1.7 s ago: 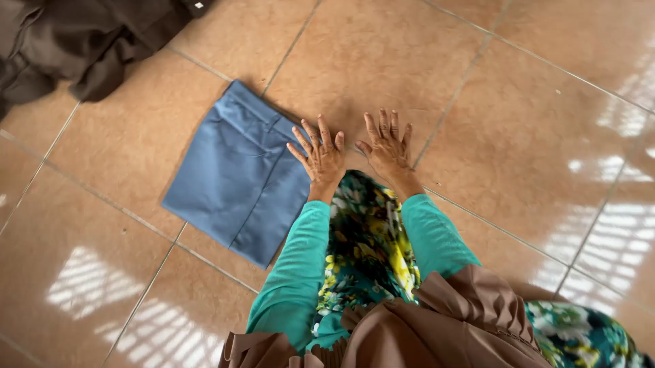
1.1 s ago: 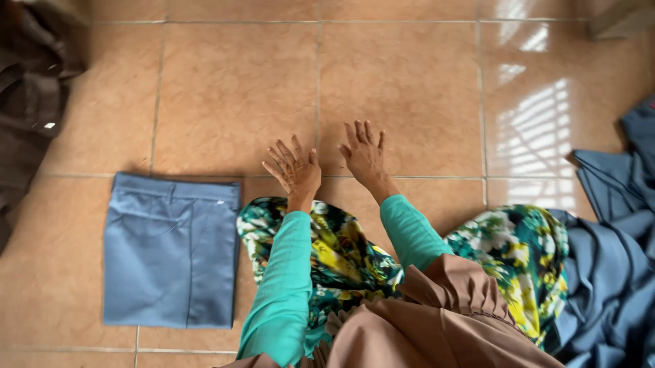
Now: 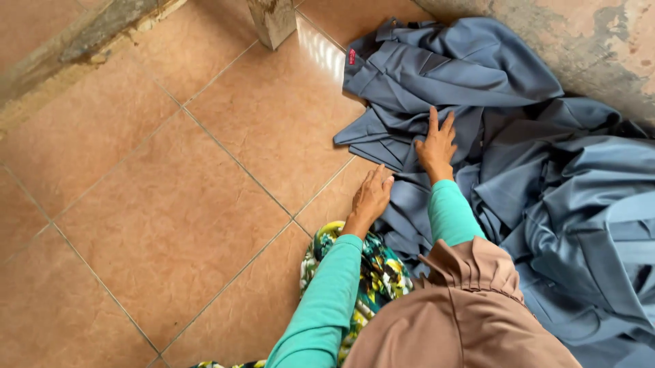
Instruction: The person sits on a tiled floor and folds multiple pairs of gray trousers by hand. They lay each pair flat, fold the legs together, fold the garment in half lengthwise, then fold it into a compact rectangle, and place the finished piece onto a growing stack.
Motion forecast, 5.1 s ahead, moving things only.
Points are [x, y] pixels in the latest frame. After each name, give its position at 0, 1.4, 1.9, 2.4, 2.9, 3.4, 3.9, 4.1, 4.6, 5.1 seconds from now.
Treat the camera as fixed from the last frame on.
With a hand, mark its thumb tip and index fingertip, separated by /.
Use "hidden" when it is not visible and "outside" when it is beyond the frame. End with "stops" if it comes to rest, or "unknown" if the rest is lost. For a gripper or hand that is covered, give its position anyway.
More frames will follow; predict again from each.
gray-blue trousers with flap pocket: [466, 70] [407, 165] [373, 163] [357, 171] [343, 189] [279, 155] [271, 202] [262, 207] [183, 259] [156, 290]
left hand: [391, 178]/[383, 164] [279, 182]/[255, 174] [244, 172]/[243, 177] [201, 166]/[178, 155] [212, 200]/[208, 189] [95, 202]/[115, 191] [171, 281]/[170, 279] [154, 283]/[155, 285] outside [131, 341]/[131, 331]
right hand: [416, 143]/[433, 108] [296, 185]/[295, 177] [278, 132]/[263, 112] [241, 186]/[248, 176] [294, 198]/[301, 186] [263, 130]/[260, 123] [280, 240]/[272, 239] [293, 220]/[288, 218] [197, 262]/[197, 261] [195, 313]/[180, 306]

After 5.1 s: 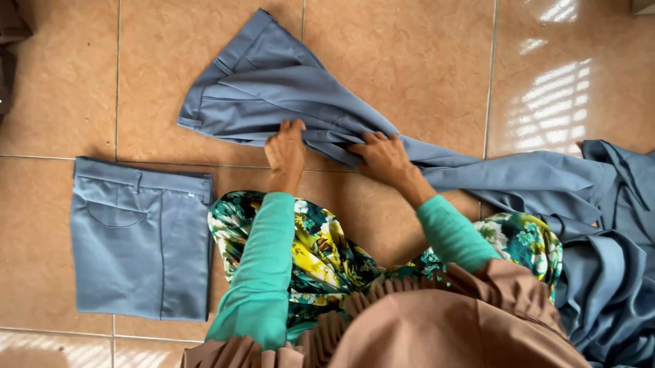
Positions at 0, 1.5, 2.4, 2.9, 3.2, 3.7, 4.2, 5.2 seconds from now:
gray-blue trousers with flap pocket: [353, 123] [299, 124] [303, 124] [320, 117] [312, 112] [322, 122] [326, 110] [337, 114]
left hand: [292, 138]/[301, 132] [305, 168]/[298, 136] [321, 178]/[320, 147] [323, 111]/[311, 84] [346, 152]/[352, 144] [356, 199]/[348, 182] [347, 148]/[344, 130] [341, 120]/[350, 118]
right hand: [359, 168]/[353, 151] [459, 147]/[447, 103] [505, 148]/[523, 121] [511, 151]/[513, 143] [514, 155]/[510, 147] [544, 197]/[525, 175] [454, 138]/[460, 122] [627, 134]/[637, 117]

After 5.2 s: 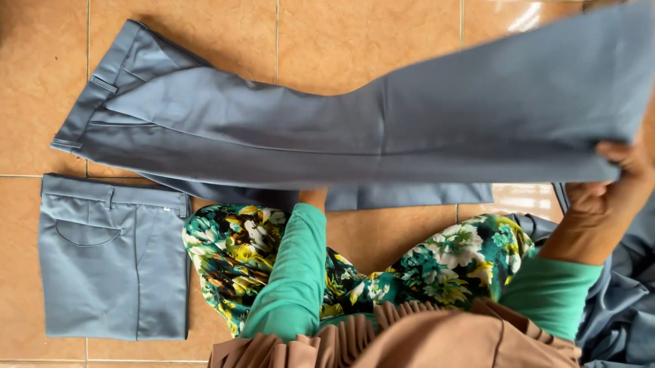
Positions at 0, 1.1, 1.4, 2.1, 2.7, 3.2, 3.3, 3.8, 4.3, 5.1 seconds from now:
gray-blue trousers with flap pocket: [317, 133] [298, 132] [295, 137] [312, 135] [334, 134] [348, 140] [357, 141] [324, 138] [304, 130] [342, 133]
left hand: [322, 138]/[331, 134] [261, 177]/[261, 185] [266, 188]/[261, 199] [287, 181]/[281, 189] [307, 181]/[308, 190] [359, 189]/[353, 196] [388, 190]/[389, 173] [380, 152]/[386, 154] [318, 161]/[310, 145] [361, 167]/[358, 152]
right hand: [593, 149]/[600, 133] [488, 145]/[492, 138] [488, 147]/[492, 140] [499, 141]/[507, 136] [516, 166]/[533, 166] [543, 160]/[552, 153] [575, 158]/[582, 141] [403, 136]/[426, 96] [436, 156]/[451, 148] [403, 133]/[410, 118]

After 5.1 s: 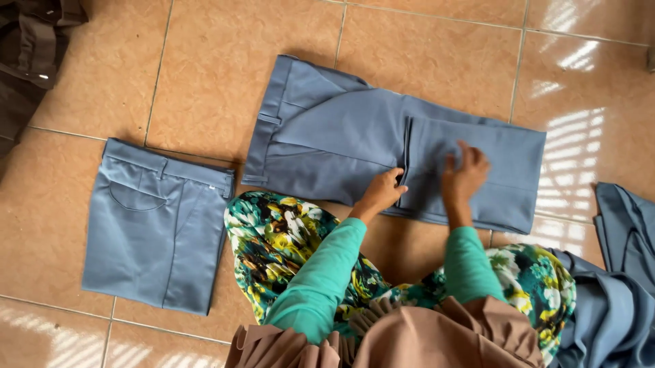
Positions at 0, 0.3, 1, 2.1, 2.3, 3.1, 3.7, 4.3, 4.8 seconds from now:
gray-blue trousers with flap pocket: [389, 148] [389, 150] [382, 146] [392, 141] [392, 140] [389, 139] [401, 140] [372, 143] [387, 144]
left hand: [402, 184]/[401, 169] [303, 91]/[301, 86] [261, 41]/[265, 47] [265, 136]/[247, 128] [260, 143]/[243, 130] [405, 180]/[405, 162] [389, 206]/[394, 183] [422, 208]/[424, 221] [396, 209]/[399, 205]
right hand: [452, 158]/[463, 143] [402, 132]/[402, 122] [424, 133]/[434, 119] [448, 143]/[453, 129] [446, 157]/[452, 141] [516, 197]/[528, 184] [550, 188]/[549, 183] [368, 166]/[367, 160] [420, 187]/[424, 167]

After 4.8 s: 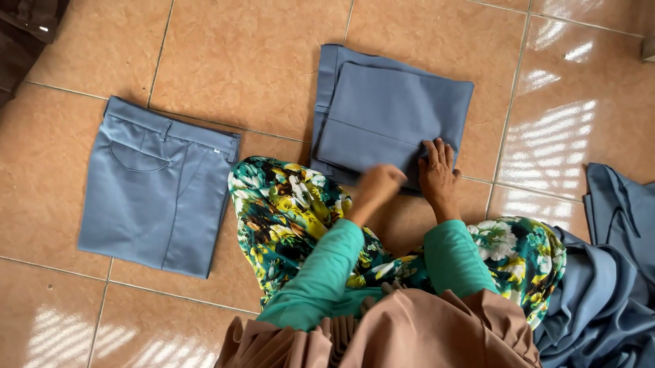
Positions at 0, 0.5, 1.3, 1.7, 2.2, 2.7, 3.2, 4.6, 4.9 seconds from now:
gray-blue trousers with flap pocket: [391, 118] [391, 119] [423, 127] [419, 127] [416, 125] [416, 123] [416, 126] [361, 142] [382, 117]
left hand: [396, 181]/[399, 178] [340, 128]/[330, 122] [356, 134]/[347, 130] [348, 142]/[342, 127] [377, 135]/[370, 113] [375, 134]/[370, 112] [375, 134]/[369, 112] [366, 142]/[356, 128] [434, 133]/[429, 127]
right hand: [421, 161]/[425, 142] [422, 163]/[433, 141] [472, 163]/[493, 153] [458, 158]/[478, 142] [461, 146]/[471, 131] [433, 113]/[444, 92] [439, 142]/[451, 124] [402, 195]/[396, 174] [421, 175]/[419, 171]

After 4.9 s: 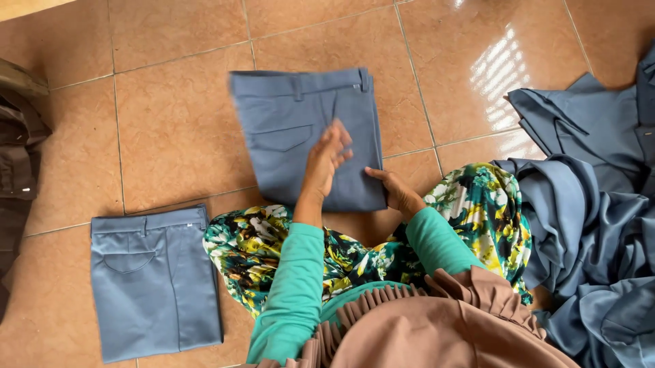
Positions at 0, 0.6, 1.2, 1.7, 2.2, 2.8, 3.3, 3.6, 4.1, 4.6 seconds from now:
gray-blue trousers with flap pocket: [309, 138] [338, 135] [342, 141] [342, 137] [339, 130] [337, 130] [337, 129] [339, 135] [332, 140] [156, 183]
left hand: [337, 133]/[337, 130] [284, 177]/[273, 176] [284, 132]/[280, 131] [284, 115]/[278, 114] [300, 111]/[287, 94] [382, 148]/[380, 125] [372, 182]/[371, 193] [369, 188]/[365, 194] [334, 191]/[331, 189] [165, 265]/[158, 257]
right hand: [361, 170]/[366, 168] [389, 166]/[396, 155] [384, 106]/[393, 103] [398, 98]/[402, 100] [389, 119]/[400, 105] [391, 182]/[404, 176] [378, 174]/[386, 180] [383, 142]/[391, 147] [381, 99]/[388, 96] [164, 115]/[159, 92]

